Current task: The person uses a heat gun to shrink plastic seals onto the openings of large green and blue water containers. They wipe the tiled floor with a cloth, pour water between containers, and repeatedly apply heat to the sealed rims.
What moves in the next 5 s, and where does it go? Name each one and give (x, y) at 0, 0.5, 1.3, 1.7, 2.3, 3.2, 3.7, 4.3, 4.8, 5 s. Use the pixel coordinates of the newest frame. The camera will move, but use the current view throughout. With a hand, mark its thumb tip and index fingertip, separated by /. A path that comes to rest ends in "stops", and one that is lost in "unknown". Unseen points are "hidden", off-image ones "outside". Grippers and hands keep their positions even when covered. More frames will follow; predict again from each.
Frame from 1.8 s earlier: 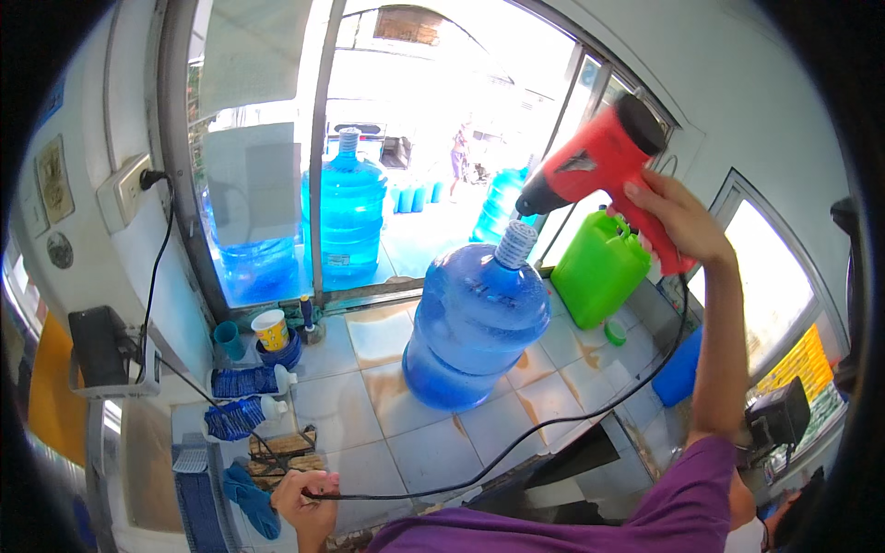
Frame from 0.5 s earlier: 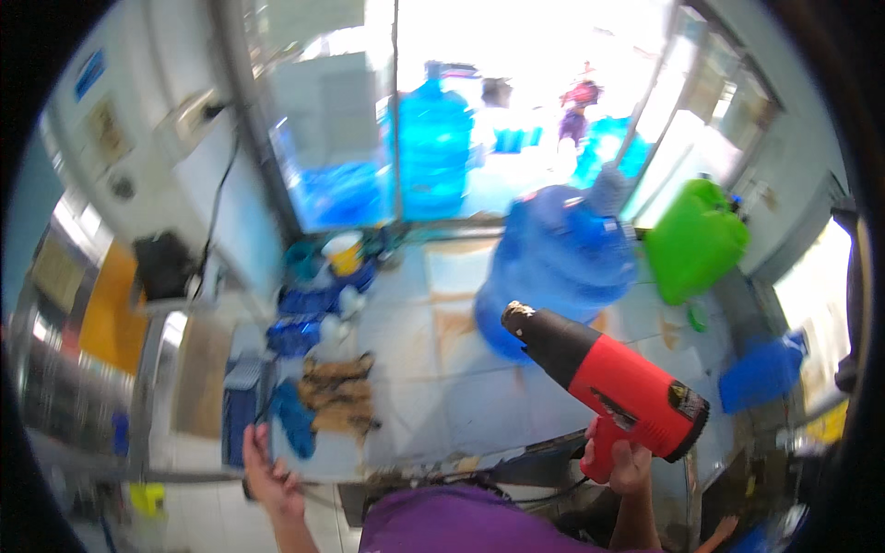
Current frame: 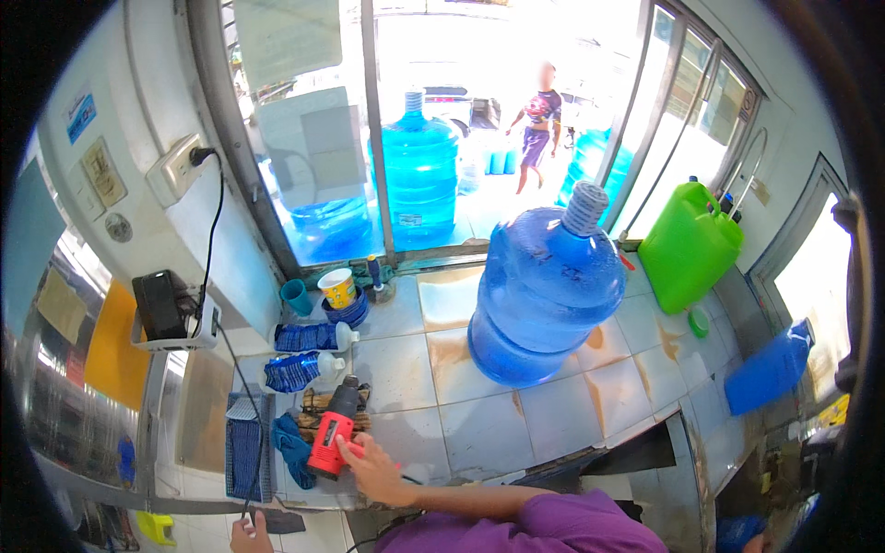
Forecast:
round translucent blue water jug: (545, 293) (545, 293) (545, 221) (541, 181) stops
printed plastic shrink seal: hidden hidden hidden hidden hidden (246, 404) (244, 402) (252, 447) (409, 540) (378, 550)
left hand: (259, 517)/(241, 515) (352, 420)/(322, 393) (580, 168)/(568, 156) (566, 133)/(544, 114) (226, 351)/(228, 342) (237, 411)/(235, 406) (231, 413)/(227, 412) (253, 459)/(238, 444) (403, 543)/(401, 526) outside/(367, 536)
right hand: (356, 472)/(342, 438) (385, 470)/(395, 427) (502, 302)/(566, 289) (520, 234)/(567, 221) (534, 357)/(546, 333) (539, 415)/(542, 398) (537, 432)/(539, 416) (495, 472)/(497, 455) (486, 533)/(482, 531) outside

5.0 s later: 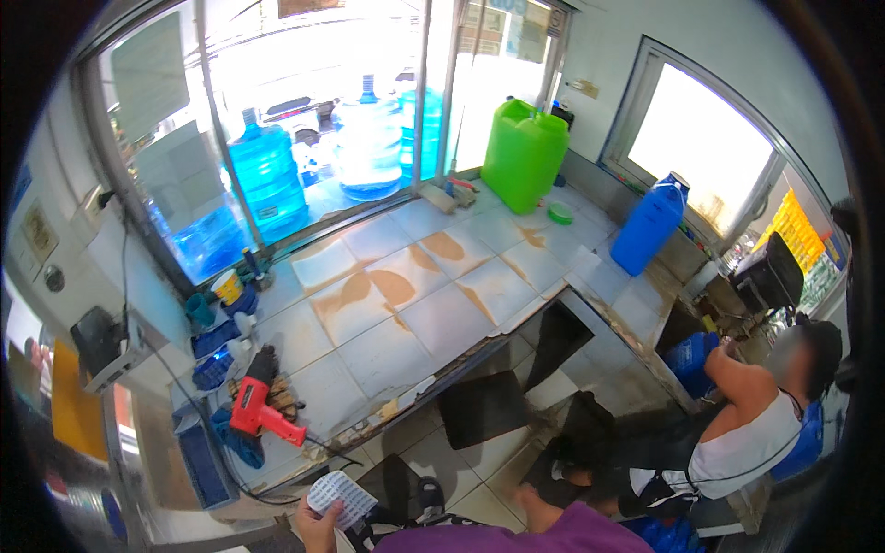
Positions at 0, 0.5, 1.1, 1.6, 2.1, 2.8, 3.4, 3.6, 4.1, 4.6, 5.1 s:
printed plastic shrink seal: (340, 499) outside outside (110, 542) (95, 452) (55, 335) (50, 333) (55, 332) (83, 418) (156, 529) outside
left hand: (337, 502)/(325, 489) outside outside (111, 543)/(109, 542) (95, 454)/(94, 453) (54, 338)/(54, 339) (50, 338)/(51, 341) (57, 338)/(59, 342) (158, 480)/(163, 479) (170, 462)/(172, 455) outside
right hand: (502, 488)/(508, 490) (412, 509)/(415, 502) (311, 523)/(316, 519) (265, 527)/(272, 527) (235, 518)/(242, 522) (195, 478)/(201, 483) (197, 460)/(203, 464) (197, 461)/(203, 464) (195, 542)/(203, 544) outside outside

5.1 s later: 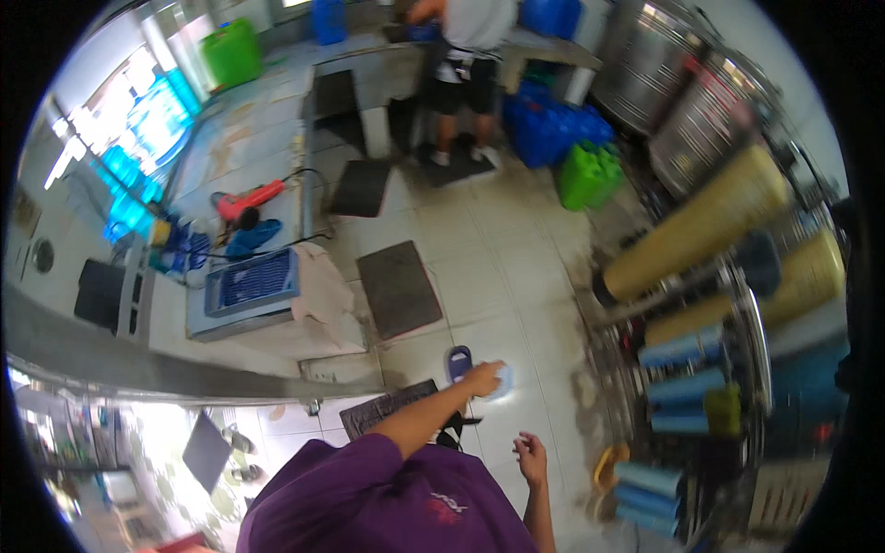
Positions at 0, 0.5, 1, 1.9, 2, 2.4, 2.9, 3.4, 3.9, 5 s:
printed plastic shrink seal: (499, 380) (386, 213) (211, 297) hidden hidden hidden hidden hidden hidden hidden
opaque blue rectangular water container: (328, 19) (328, 19) (328, 19) (328, 19) (328, 19) (328, 19) (328, 19) (323, 22) (294, 40) (304, 23)
left hand: (495, 382)/(502, 366) (382, 226)/(381, 219) (217, 311)/(212, 305) (304, 132)/(290, 133) (293, 124)/(279, 126) (250, 110)/(237, 114) (266, 104)/(254, 109) (268, 90)/(253, 94) (263, 106)/(248, 111) (263, 97)/(250, 99)
right hand: (518, 441)/(521, 434) (556, 352)/(555, 355) (522, 231)/(523, 233) (311, 116)/(305, 117) (302, 114)/(296, 116) (292, 77)/(288, 78) outside outside (279, 22)/(274, 16) (309, 8)/outside

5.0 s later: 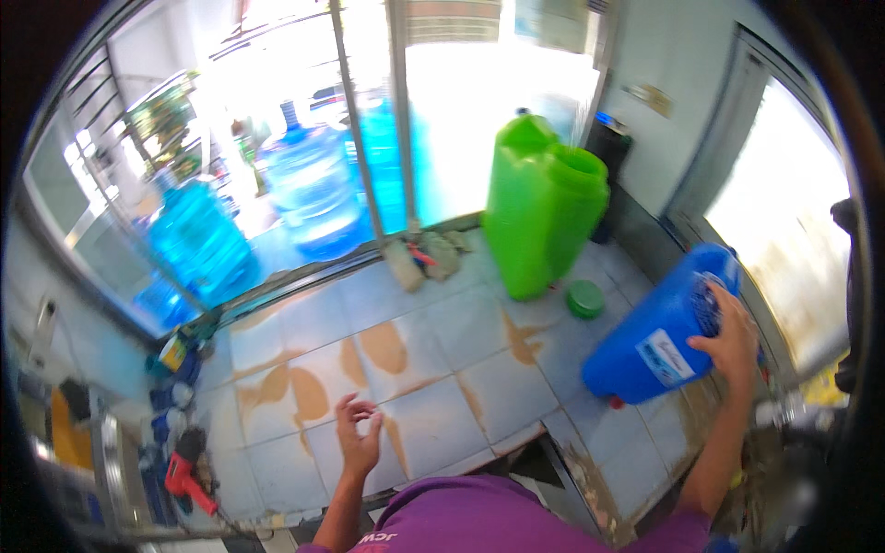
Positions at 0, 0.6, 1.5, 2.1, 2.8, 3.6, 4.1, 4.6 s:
opaque blue rectangular water container: (661, 336) (677, 299) (684, 291) stops
round green screw lid: (585, 299) (585, 299) (585, 299) (575, 303) (571, 301) (554, 326) (447, 390) (447, 390)
gray-beige cleaning cloth: (442, 253) (442, 253) (442, 253) (442, 253) (442, 253) (442, 253) (439, 252) (505, 326)
left hand: (377, 415)/(356, 394) (396, 417)/(373, 396) (394, 428)/(365, 392) (317, 503)/(291, 509) (277, 515)/(289, 540) (282, 516)/(298, 537) (286, 525)/(291, 547) (272, 473)/(254, 482)
right hand: (695, 345)/(714, 281) (709, 283)/(723, 245) (528, 385)/(535, 370) (566, 317)/(572, 283) (557, 317)/(569, 290) (538, 343)/(551, 315) (431, 286)/(434, 272) (491, 286)/(500, 284)

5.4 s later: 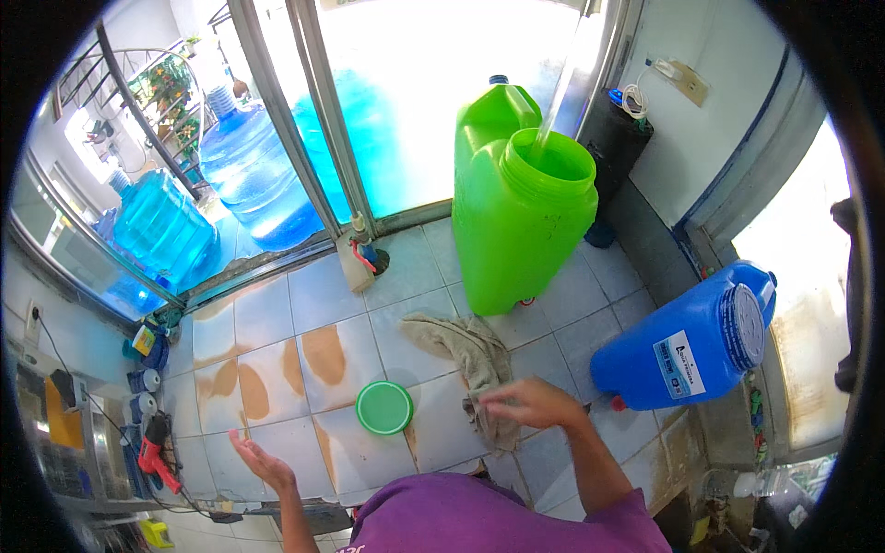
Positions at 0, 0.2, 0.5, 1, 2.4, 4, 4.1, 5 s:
round green screw lid: (384, 408) (384, 408) (384, 408) (384, 408) (384, 408) (223, 498) (223, 498) (218, 490)
gray-beige cleaning cloth: (473, 364) (471, 363) (472, 365) (473, 380) (511, 403) (244, 306) (253, 296) (320, 321)
left hand: (245, 441)/(231, 429) (270, 426)/(254, 410) (335, 406)/(333, 400) (428, 351)/(432, 344) (427, 363)/(416, 347) (244, 495)/(209, 500) (244, 495)/(209, 500) (235, 493)/(207, 489)
right hand: (493, 415)/(487, 397) (456, 365)/(469, 339) (479, 372)/(495, 365) (482, 388)/(492, 373) (603, 362)/(606, 350) (230, 304)/(233, 289) (241, 295)/(245, 280) (297, 321)/(306, 299)

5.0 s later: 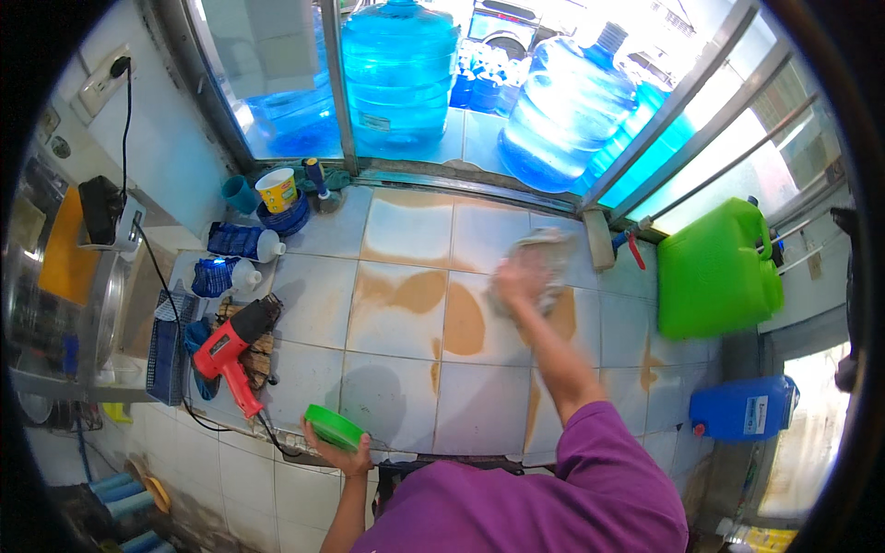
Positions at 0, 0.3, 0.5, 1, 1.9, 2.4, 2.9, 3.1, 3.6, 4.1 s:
round green screw lid: (335, 427) (328, 427) (328, 423) (317, 421) (461, 416) (565, 398) (564, 380) (543, 375) (545, 348) (545, 348)
gray-beige cleaning cloth: (532, 272) (397, 379) (549, 306) (623, 382) (541, 354) (623, 372) (625, 386) (625, 386) (625, 382) (570, 349)
left hand: (366, 436)/(307, 420) (357, 434)/(299, 417) (357, 429)/(299, 415) (339, 422)/(289, 410) (479, 435)/(419, 398) (557, 425)/(544, 376) (559, 401)/(541, 361) (538, 396)/(522, 356) (639, 402)/(641, 372) (600, 341)/(587, 316)
right hand: (504, 260)/(521, 244) (403, 398)/(397, 367) (528, 295)/(545, 277) (605, 372)/(619, 357) (537, 365)/(541, 341) (633, 364)/(631, 354) (693, 271)/(694, 276) (686, 283)/(686, 288) stops

